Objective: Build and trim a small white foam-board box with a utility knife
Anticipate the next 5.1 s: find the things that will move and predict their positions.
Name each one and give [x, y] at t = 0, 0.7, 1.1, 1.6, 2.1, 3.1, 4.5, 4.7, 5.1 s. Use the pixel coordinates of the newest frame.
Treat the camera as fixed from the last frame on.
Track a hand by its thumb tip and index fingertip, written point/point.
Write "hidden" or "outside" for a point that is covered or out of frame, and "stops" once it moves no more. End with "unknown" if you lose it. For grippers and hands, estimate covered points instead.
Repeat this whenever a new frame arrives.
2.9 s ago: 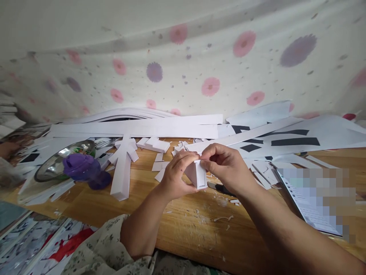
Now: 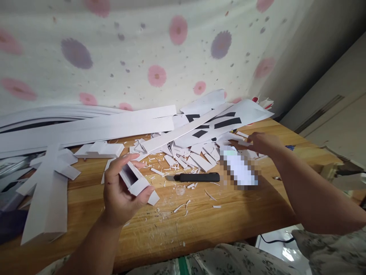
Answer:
long hollow white foam-board box: [139, 183] [134, 180] [134, 178] [137, 178] [136, 178] [128, 181] [136, 177] stops
narrow white foam-board offcut: hidden [168, 158] [164, 168] [163, 165] [163, 156] [114, 171] [174, 156] [180, 153] [190, 158]
left hand: [153, 183]/[132, 156] [148, 179]/[124, 157] [136, 179]/[119, 155] [146, 180]/[124, 157] [151, 182]/[124, 159] [158, 187]/[117, 162] [154, 186]/[120, 160] [153, 185]/[120, 160] [151, 183]/[124, 158]

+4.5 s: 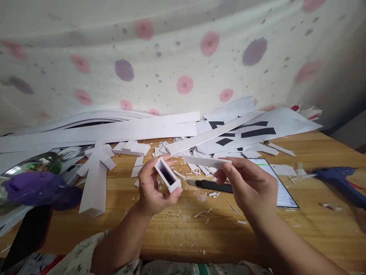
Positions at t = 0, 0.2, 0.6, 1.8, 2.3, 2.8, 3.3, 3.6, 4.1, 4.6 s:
long hollow white foam-board box: [168, 176] [168, 176] [169, 178] [167, 177] [152, 173] [151, 172] [165, 176] [166, 176] [168, 191] [176, 196]
narrow white foam-board offcut: [206, 162] [209, 160] [213, 166] hidden hidden hidden hidden hidden hidden hidden
small white foam-board rectangle: hidden hidden hidden hidden [215, 161] [182, 174] [175, 186] [176, 186] [176, 188] [179, 188]
left hand: [181, 187]/[159, 160] [180, 186]/[159, 160] [178, 184]/[161, 159] [175, 179]/[159, 156] [132, 153]/[134, 149] [128, 153]/[141, 157] [156, 155]/[155, 152] [162, 160]/[159, 152] [163, 174]/[168, 168] [169, 173]/[175, 176]
right hand: [221, 168]/[217, 168] [222, 161]/[219, 156] [224, 165]/[220, 162] unknown

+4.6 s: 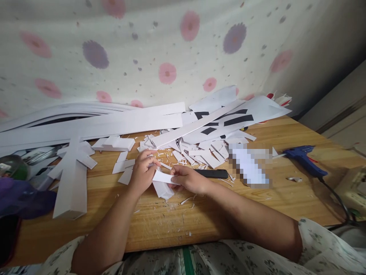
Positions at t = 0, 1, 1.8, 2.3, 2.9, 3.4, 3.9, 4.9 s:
long hollow white foam-board box: [162, 186] [161, 185] [142, 180] [147, 168] [137, 168] stops
black utility knife: [208, 173] [208, 173] [208, 173] [208, 173] [208, 173] [208, 173] [204, 172] [192, 198]
small white foam-board rectangle: [164, 178] [165, 173] [166, 169] [167, 168] [168, 171] [171, 175] [169, 173] [167, 172]
left hand: [154, 165]/[160, 167] [162, 165]/[165, 159] [143, 172]/[160, 164] [156, 170]/[161, 161] [163, 165]/[163, 158] [166, 164]/[164, 172] [163, 163]/[162, 173] [165, 169]/[162, 178]
right hand: [169, 181]/[172, 180] [168, 176]/[174, 176] [171, 173]/[174, 174] [171, 172]/[174, 172] [169, 174]/[173, 176] [169, 174]/[173, 178] [184, 172]/[182, 164] [177, 178]/[180, 187]

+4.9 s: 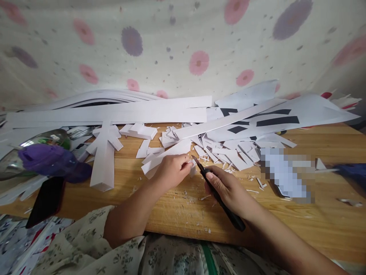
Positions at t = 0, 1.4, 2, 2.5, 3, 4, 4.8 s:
black utility knife: [220, 197] [222, 201] [221, 202] [221, 203] [222, 202] [223, 194] [221, 210]
small white foam-board rectangle: [192, 165] [192, 167] [192, 167] [192, 167] [191, 169] [194, 181] [190, 169]
left hand: [190, 162]/[186, 171] [189, 164]/[187, 172] [188, 165]/[183, 172] [188, 166]/[181, 171] [186, 167]/[180, 171] [188, 189]/[183, 176] [189, 167]/[190, 173]
right hand: [205, 173]/[206, 183] [205, 184]/[207, 190] [205, 183]/[207, 189] [205, 183]/[207, 189] [206, 184]/[208, 187] [207, 179]/[212, 181] [205, 184]/[200, 188]

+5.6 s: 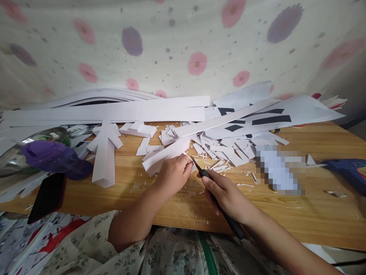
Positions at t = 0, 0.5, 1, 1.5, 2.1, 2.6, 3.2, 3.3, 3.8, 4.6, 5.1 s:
black utility knife: [219, 202] [220, 200] [218, 200] [216, 200] [215, 199] [217, 198] [226, 200] [225, 200] [222, 200] [221, 192] [222, 195]
small white foam-board rectangle: [190, 162] [190, 162] [190, 162] [189, 162] [188, 162] [185, 169] [187, 174] [187, 174] [185, 171] [185, 175] [184, 175]
left hand: [189, 162]/[189, 168] [188, 162]/[189, 169] [188, 163]/[188, 169] [187, 162]/[188, 169] [186, 163]/[187, 168] [181, 169]/[180, 173] [176, 179]/[182, 169] [176, 179]/[185, 169] [180, 178]/[186, 170] [180, 180]/[186, 172] [181, 177]/[181, 177]
right hand: [201, 176]/[200, 185] [200, 179]/[200, 185] [199, 178]/[199, 185] [198, 179]/[198, 184] [198, 180]/[202, 187] [199, 179]/[202, 187] [208, 178]/[206, 186] [207, 179]/[209, 189] [210, 186]/[201, 171] [208, 175]/[209, 180] [206, 178]/[208, 184]

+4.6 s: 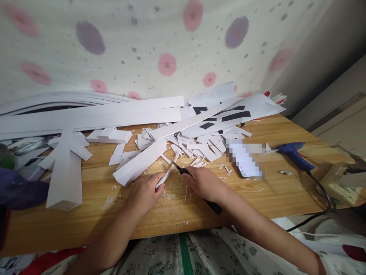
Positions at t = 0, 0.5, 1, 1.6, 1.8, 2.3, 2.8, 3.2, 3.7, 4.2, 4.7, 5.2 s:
black utility knife: [198, 189] [198, 191] [200, 194] [197, 194] [196, 194] [198, 193] [200, 193] [200, 193] [198, 194] [191, 181] [195, 186] [201, 177]
small white foam-board rectangle: [164, 178] [163, 178] [167, 176] [166, 176] [166, 175] [166, 176] [166, 176] [168, 173] [168, 175] [163, 162] [150, 148] [165, 159]
left hand: [159, 184]/[165, 175] [160, 181]/[160, 181] [161, 180]/[161, 183] [161, 181]/[162, 183] [161, 181]/[162, 184] [162, 181]/[162, 184] [162, 181]/[162, 183] [164, 177]/[165, 179] [165, 174]/[166, 178] [164, 161]/[165, 169] [149, 150]/[154, 159] [162, 162]/[165, 170]
right hand: [184, 175]/[187, 179] [183, 178]/[185, 183] [191, 186]/[184, 170] [190, 186]/[180, 169] [190, 185]/[176, 169] [191, 185]/[175, 171] [191, 184]/[175, 172] [192, 185]/[174, 172] [190, 185]/[174, 171] [187, 178]/[173, 160] [191, 183]/[177, 168] [178, 153]/[176, 160]

